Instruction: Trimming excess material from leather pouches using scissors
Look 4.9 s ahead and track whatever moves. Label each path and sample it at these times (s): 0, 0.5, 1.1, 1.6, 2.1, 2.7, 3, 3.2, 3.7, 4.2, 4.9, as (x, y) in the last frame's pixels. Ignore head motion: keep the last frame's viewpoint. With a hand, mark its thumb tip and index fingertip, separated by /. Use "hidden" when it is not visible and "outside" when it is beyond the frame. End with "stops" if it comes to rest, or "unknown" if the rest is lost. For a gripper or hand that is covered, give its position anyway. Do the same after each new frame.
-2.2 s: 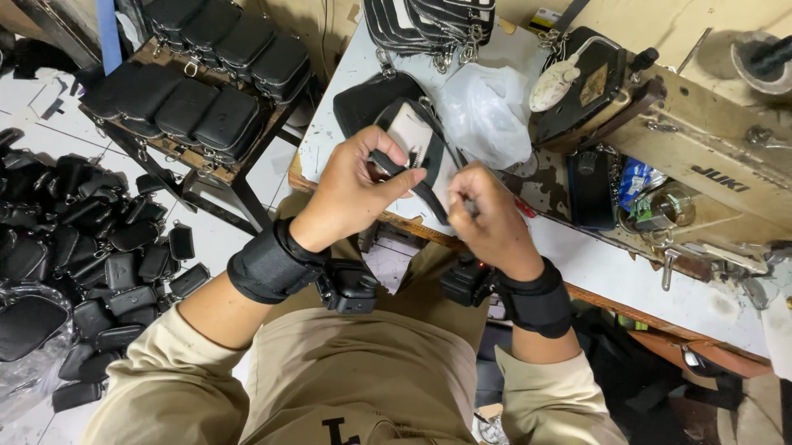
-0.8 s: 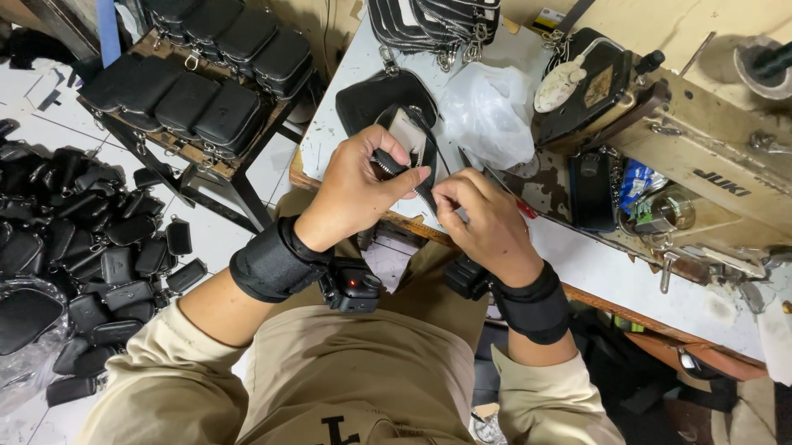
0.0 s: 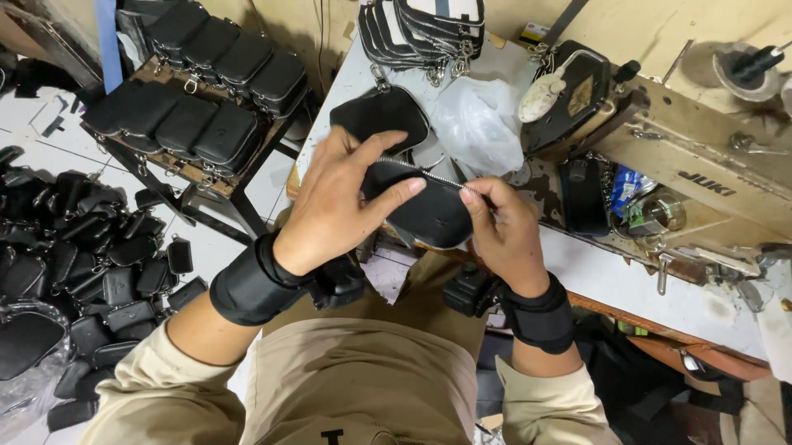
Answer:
black and white striped zip pouch: (418, 205) (423, 222) (420, 198) (421, 181) (435, 188) (432, 190) (433, 191) (432, 191) (436, 192) (432, 194) (408, 173)
orange-handled scissors: (460, 172) (460, 172) (484, 222) (519, 222) (462, 218) (463, 217) (463, 218) (464, 219) (467, 219) (465, 220) (502, 202)
left hand: (418, 187)/(403, 138) (409, 179)/(423, 184) (388, 153)/(399, 159) (374, 139)/(382, 145) (391, 148)/(400, 154) (389, 152)/(399, 159) (389, 153)/(398, 159) (389, 153)/(399, 161) (392, 154)/(402, 163) (389, 156)/(401, 164) (365, 136)/(375, 146)
right hand: (469, 192)/(463, 190) (515, 179)/(493, 175) (480, 241)/(496, 211) (511, 251)/(531, 221) (460, 244)/(472, 208) (467, 238)/(473, 206) (467, 239)/(472, 208) (467, 241)/(471, 209) (466, 241)/(474, 208) (469, 243)/(472, 210) (495, 231)/(510, 195)

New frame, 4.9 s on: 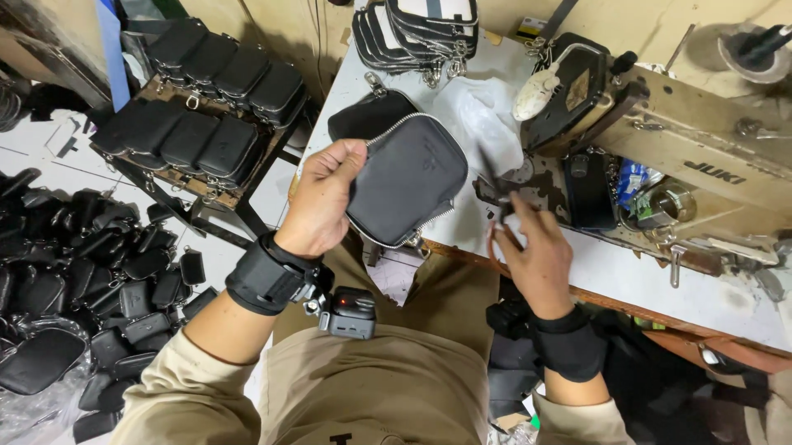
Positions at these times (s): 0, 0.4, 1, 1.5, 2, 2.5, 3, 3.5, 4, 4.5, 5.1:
black and white striped zip pouch: (406, 179) (402, 177) (450, 220) (447, 227) (438, 228) (433, 246) (431, 246) (429, 244) (426, 241) stops
orange-handled scissors: (502, 204) (472, 210) (474, 203) (476, 191) stops
left hand: (361, 145)/(371, 154) (354, 142)/(365, 152) (394, 157)/(411, 174) (422, 186)/(430, 193) (428, 196)/(435, 196) (431, 230)/(446, 170) (428, 203)/(432, 201) (430, 204)/(434, 202) (434, 206)/(438, 203) (425, 198)/(428, 196) (422, 196)/(425, 198)
right hand: (499, 234)/(511, 197) (484, 237)/(482, 209) (483, 234)/(489, 209) (479, 219)/(500, 182) (442, 212)/(450, 214) (459, 217)/(455, 222) (444, 231)/(440, 219) (444, 238)/(435, 236) (437, 215)/(440, 208) (445, 217)/(445, 215) (432, 216)/(435, 209)

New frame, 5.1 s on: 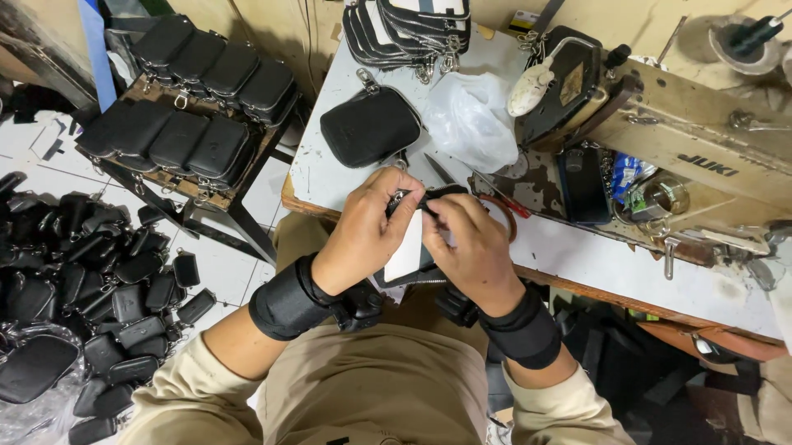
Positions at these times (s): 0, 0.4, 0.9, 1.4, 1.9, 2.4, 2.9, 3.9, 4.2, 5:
black and white striped zip pouch: (417, 237) (416, 236) (419, 227) (426, 231) (423, 228) (413, 215) (397, 184) (417, 185) (418, 186) (413, 192)
orange-handled scissors: (455, 185) (455, 185) (455, 185) (455, 185) (455, 185) (480, 219) (476, 206) (442, 234) (440, 235) (478, 212)
left hand: (417, 193)/(420, 195) (413, 189)/(416, 189) (402, 182)/(405, 179) (413, 190)/(418, 186) (409, 187)/(414, 181) (379, 171)/(385, 165) (347, 146)/(352, 143) (370, 161)/(376, 154) stops
right hand: (428, 212)/(431, 205) (431, 216)/(432, 209) (447, 223)/(446, 218) (439, 222)/(445, 202) (436, 230)/(442, 234) (476, 244)/(490, 220) (481, 229)/(490, 206) (428, 264)/(442, 228) (427, 262)/(438, 227) (478, 237)/(486, 212)

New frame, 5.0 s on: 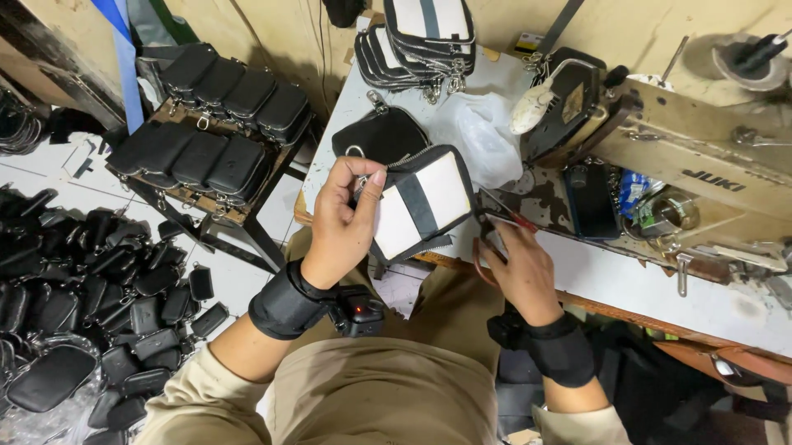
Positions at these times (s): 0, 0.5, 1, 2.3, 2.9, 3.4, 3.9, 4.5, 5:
black and white striped zip pouch: (420, 204) (434, 223) (440, 228) (437, 239) (431, 239) (430, 239) (429, 237) (425, 234) (422, 232)
orange-handled scissors: (485, 225) (466, 191) stops
left hand: (378, 173)/(384, 167) (401, 186)/(409, 181) (416, 202)/(406, 174) (423, 219)/(419, 192) (419, 221)/(418, 196) (420, 222)/(418, 198) (418, 219)/(415, 196) (411, 213)/(406, 189) (408, 213)/(404, 189)
right hand: (486, 250)/(495, 226) (497, 213)/(497, 193) (491, 215)/(497, 198) (458, 214)/(459, 207) (451, 214)/(452, 205) (455, 215)/(454, 208) (457, 211)/(451, 211) (468, 214)/(466, 209) (460, 218)/(459, 213)

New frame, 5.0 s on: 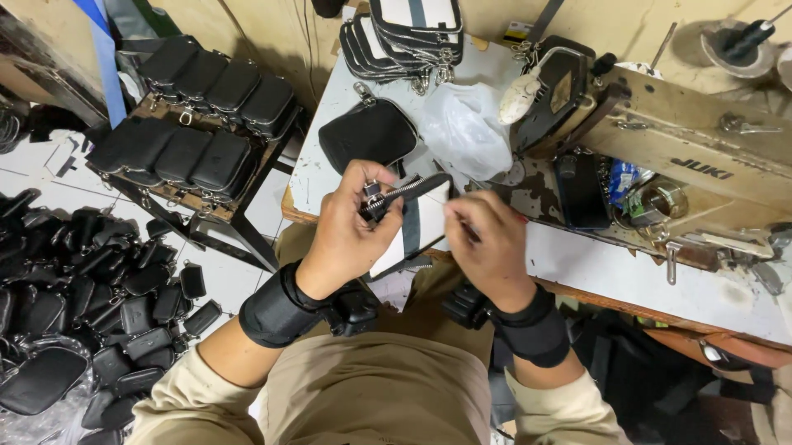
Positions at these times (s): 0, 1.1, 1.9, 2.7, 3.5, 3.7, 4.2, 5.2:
black and white striped zip pouch: (410, 225) (402, 204) (413, 203) (338, 93) (380, 120) (375, 120) (368, 126) (368, 126)
orange-handled scissors: (452, 185) (447, 250) (452, 240) (474, 217) (477, 217) (478, 214) stops
left hand: (396, 206)/(390, 182) (375, 181)/(363, 162) (382, 185)/(371, 166) (320, 97)/(323, 87) (356, 167)/(342, 117) (353, 155)/(310, 108) (328, 116)/(325, 108) (392, 33)/(352, 7)
right hand: (449, 210)/(447, 205) (430, 286)/(442, 241) (429, 270)/(445, 231) (477, 247)/(481, 216) (471, 250)/(476, 216) stops

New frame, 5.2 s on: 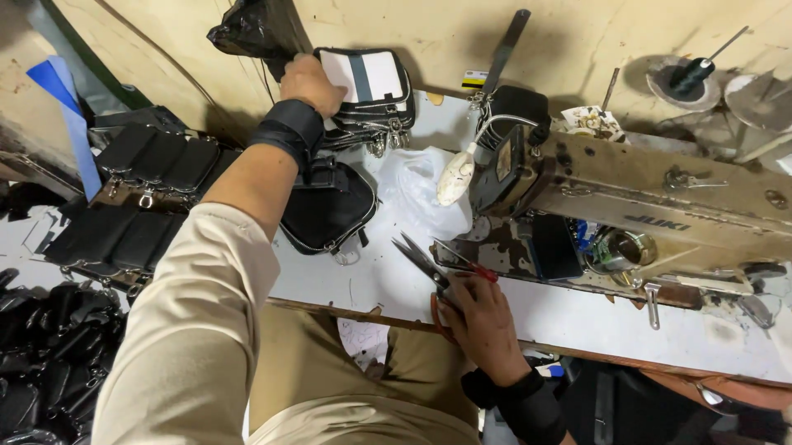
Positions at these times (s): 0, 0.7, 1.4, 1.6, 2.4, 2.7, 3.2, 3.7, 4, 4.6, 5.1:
orange-handled scissors: (439, 278) (441, 323) (387, 413) stops
black and white striped zip pouch: (361, 78) (367, 230) (347, 315) (338, 312) (350, 305) (353, 313) (351, 311) (351, 302) (347, 303) (345, 301) (340, 305)
left hand: (348, 92)/(307, 71) (331, 239)/(324, 225) (359, 344)/(360, 314) (355, 340)/(358, 312) (353, 346)/(354, 354) (358, 348)/(351, 371) (351, 341)/(345, 361) (353, 332)/(355, 335) (351, 330)/(353, 310) (356, 329)/(360, 307) (355, 325)/(359, 304)
right hand: (444, 305)/(448, 276) (434, 307)/(446, 269) (433, 308)/(466, 270) (380, 364)/(405, 347) (434, 335)/(429, 346) (438, 334)/(435, 346) (405, 344)/(398, 333) (402, 343)/(402, 340) (416, 335)/(415, 328) (413, 332)/(408, 328) (396, 344)/(388, 335)

